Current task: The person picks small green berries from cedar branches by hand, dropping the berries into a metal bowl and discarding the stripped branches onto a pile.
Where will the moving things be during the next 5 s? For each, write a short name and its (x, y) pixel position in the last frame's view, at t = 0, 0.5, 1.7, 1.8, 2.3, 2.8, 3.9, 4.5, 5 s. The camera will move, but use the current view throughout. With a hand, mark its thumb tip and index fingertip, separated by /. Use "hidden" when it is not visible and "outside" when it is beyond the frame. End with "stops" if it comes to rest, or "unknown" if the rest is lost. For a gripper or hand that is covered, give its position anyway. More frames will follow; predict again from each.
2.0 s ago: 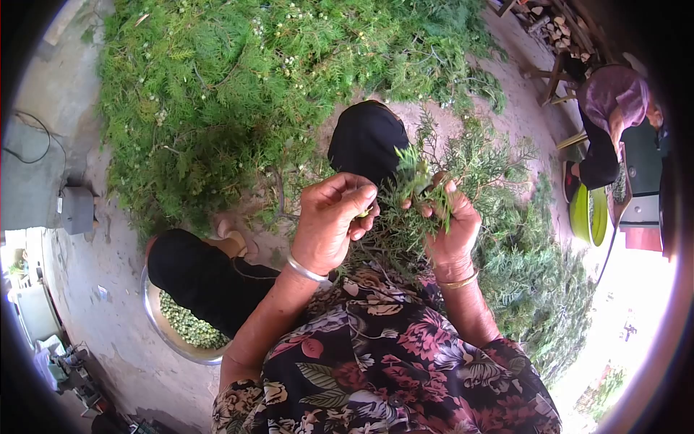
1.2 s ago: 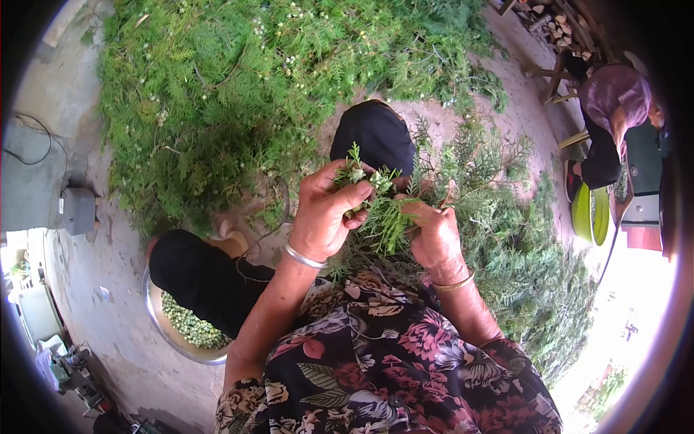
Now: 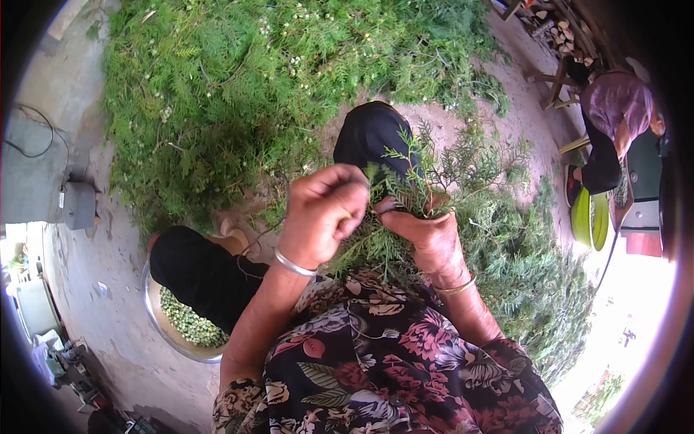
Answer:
large cedar branch: (374, 239) (370, 230) (389, 229) (396, 234) (385, 234) (380, 238) (376, 236) (368, 235) (343, 233)
bunch of stripped cedar sprigs: (439, 190) (443, 250) (457, 223) (462, 217) (444, 195) (441, 191) (436, 203) (445, 202) (435, 207)
handful of green berries: (345, 201) (318, 207) (379, 199) (388, 213) hidden hidden (365, 212) (343, 213) (257, 195)
left hand: (360, 186)/(365, 184) (307, 187)/(324, 183) (386, 168)/(390, 171) (404, 186)/(407, 188) (400, 196)/(399, 191) (399, 193)/(397, 185) (376, 176)/(377, 182) (352, 181)/(356, 182) (257, 166)/(261, 168)
right hand: (384, 218)/(384, 206) (411, 255)/(410, 242) (415, 237)/(424, 226) (422, 223)/(429, 212) (392, 213)/(394, 203) (394, 215)/(390, 206) (397, 219)/(405, 226) (408, 210)/(404, 215) (399, 214)/(399, 217)

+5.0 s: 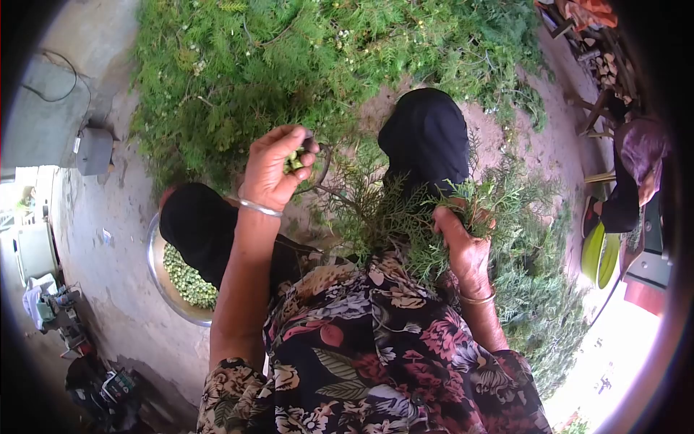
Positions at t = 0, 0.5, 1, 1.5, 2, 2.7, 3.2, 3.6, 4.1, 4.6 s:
large cedar branch: (380, 217) (383, 209) (389, 205) (377, 214) (346, 223) (370, 208) (354, 225) (363, 224) (380, 221) (376, 220)
bunch of stripped cedar sprigs: (477, 208) (473, 204) (482, 202) (466, 205) (429, 198) (433, 218) (451, 205) (464, 206) (471, 201) (469, 203)
handful of green berries: (294, 162) (300, 140) (306, 123) (248, 130) (281, 235) (329, 239) (199, 251) hidden hidden hidden
tiny cedar sprig: hidden hidden (323, 86) (252, 97) (299, 194) (398, 223) hidden hidden hidden hidden
left hand: (300, 130)/(303, 133) (353, 125)/(344, 121) (312, 97)/(319, 100) (237, 100)/(257, 92) (290, 205)/(295, 185) (337, 210)/(349, 207) (184, 231)/(196, 212) (146, 265)/(144, 268) (157, 282)/(141, 279) (156, 262)/(132, 259)
right hand: (441, 209)/(439, 211) (437, 212)/(439, 209) (447, 203)/(447, 204) (430, 210)/(439, 202) (389, 216)/(391, 201) (389, 240)/(387, 233) (420, 205)/(408, 206) (434, 204)/(424, 206) stops

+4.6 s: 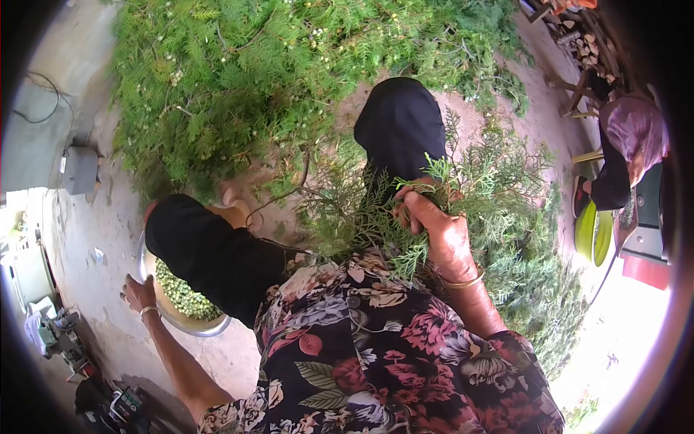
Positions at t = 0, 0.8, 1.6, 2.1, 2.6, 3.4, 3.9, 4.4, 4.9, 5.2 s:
large cedar branch: (356, 215) (364, 153) (239, 84) (316, 81) hidden hidden hidden hidden hidden hidden
bunch of stripped cedar sprigs: (450, 190) (491, 255) hidden hidden hidden hidden hidden hidden hidden hidden
small leafy cedar sprig: hidden hidden hidden hidden hidden hidden hidden hidden (264, 47) (258, 20)
left hand: (147, 276)/(124, 275) (323, 173)/(335, 148) (231, 144)/(238, 147) (157, 159)/(174, 157) (218, 155)/(226, 159) (276, 158)/(275, 160) (294, 138)/(291, 141) (294, 156)/(293, 156) (278, 67)/(276, 71) (275, 60)/(264, 70)
right hand: (412, 194)/(400, 198) (548, 167)/(540, 121) (322, 211)/(331, 174) (417, 165)/(407, 174) (608, 323)/(601, 326) (298, 26)/(305, 24) (299, 25)/(310, 31) (299, 24)/(309, 26) (297, 39)/(308, 44) (274, 24)/(275, 32)

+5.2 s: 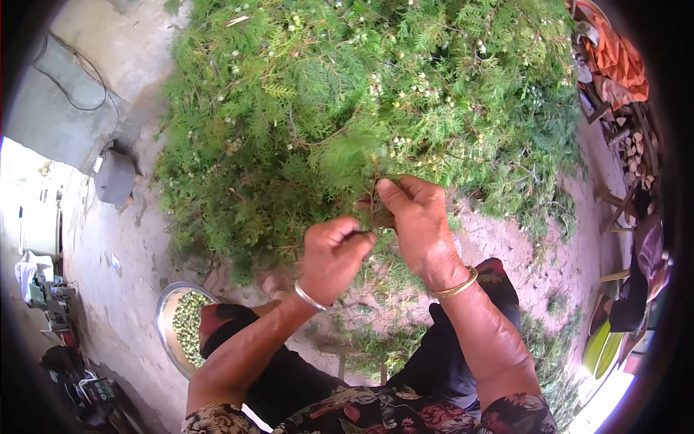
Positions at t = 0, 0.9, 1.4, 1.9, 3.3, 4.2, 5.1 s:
small leafy cedar sprig: (356, 168) (327, 191) (314, 213) (310, 218) hidden hidden hidden
few green berries: hidden hidden hidden hidden (332, 222) (337, 216) (289, 210)
left hand: (368, 237)/(354, 248) (337, 225)/(336, 211) (333, 241)/(338, 227) (308, 210)/(320, 203) (324, 203)/(337, 201) (327, 208)/(339, 203) (279, 203)/(287, 196)
right hand: (377, 188)/(375, 195) (353, 223)/(356, 237) (350, 238)/(351, 246) (347, 236)/(342, 236) (350, 235)/(348, 229) (372, 209)/(373, 208) (369, 266)/(367, 266)

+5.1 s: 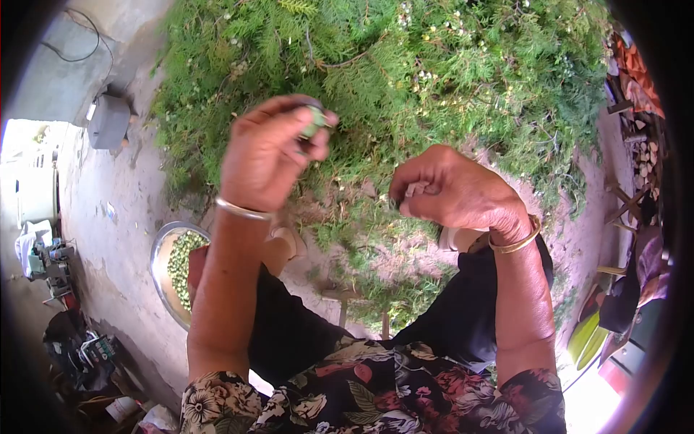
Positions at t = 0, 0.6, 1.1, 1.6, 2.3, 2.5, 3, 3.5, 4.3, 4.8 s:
forked cedar sprig: hidden hidden hidden hidden (399, 90) (386, 84) (364, 99) (364, 142) (379, 159) hidden
handful of green berries: hidden hidden hidden hidden hidden hidden hidden (392, 120) (444, 123) (476, 127)
left hand: (300, 111)/(310, 104) (158, 278)/(153, 264) (249, 204)/(250, 181) (339, 184)/(337, 183) (373, 127)/(378, 130) (362, 119)/(370, 127) (339, 123)/(337, 134) (373, 175)/(352, 180) (372, 184)/(356, 186) (366, 276)/(379, 256)
right hand: (409, 199)/(404, 199) (418, 208)/(428, 201) (430, 208)/(441, 194) (442, 210)/(443, 195) (404, 144)/(407, 148) (397, 130)/(390, 132) (453, 100)/(443, 85) (394, 131)/(399, 119) (407, 127)/(405, 141) (489, 97)/(474, 102)

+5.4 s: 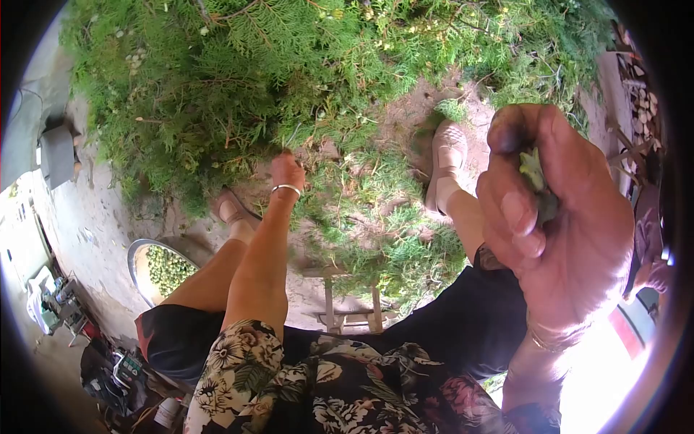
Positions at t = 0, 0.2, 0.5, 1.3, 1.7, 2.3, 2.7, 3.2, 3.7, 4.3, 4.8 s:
handful of green berries: (536, 182) (539, 205) (545, 201) (544, 195) (541, 251) (349, 191) (320, 181) (303, 228) (378, 205) (273, 290) (304, 284)
yellow-green cedar sprig: hidden hidden hidden hidden (341, 149) (201, 171) (185, 162) (190, 200) (219, 203) (174, 307) (204, 286)
left hand: (300, 163)/(292, 160) (325, 162)/(321, 158) (350, 158)/(347, 152) (347, 148)/(344, 138) (333, 163)/(329, 159) (230, 243)/(219, 248) (217, 235)/(202, 233) (214, 234)/(198, 239) (196, 237)/(186, 227) (214, 370)/(223, 273) (252, 337)/(253, 249)
right hand: (566, 108)/(510, 124) (568, 133)/(517, 160) (579, 141)/(525, 162) (582, 147)/(526, 174) (571, 128)/(522, 189) (272, 237)/(334, 177) (263, 215)/(308, 161) (248, 258)/(274, 230) (381, 118)/(343, 125) (232, 239)/(222, 241) (249, 243)/(238, 208)

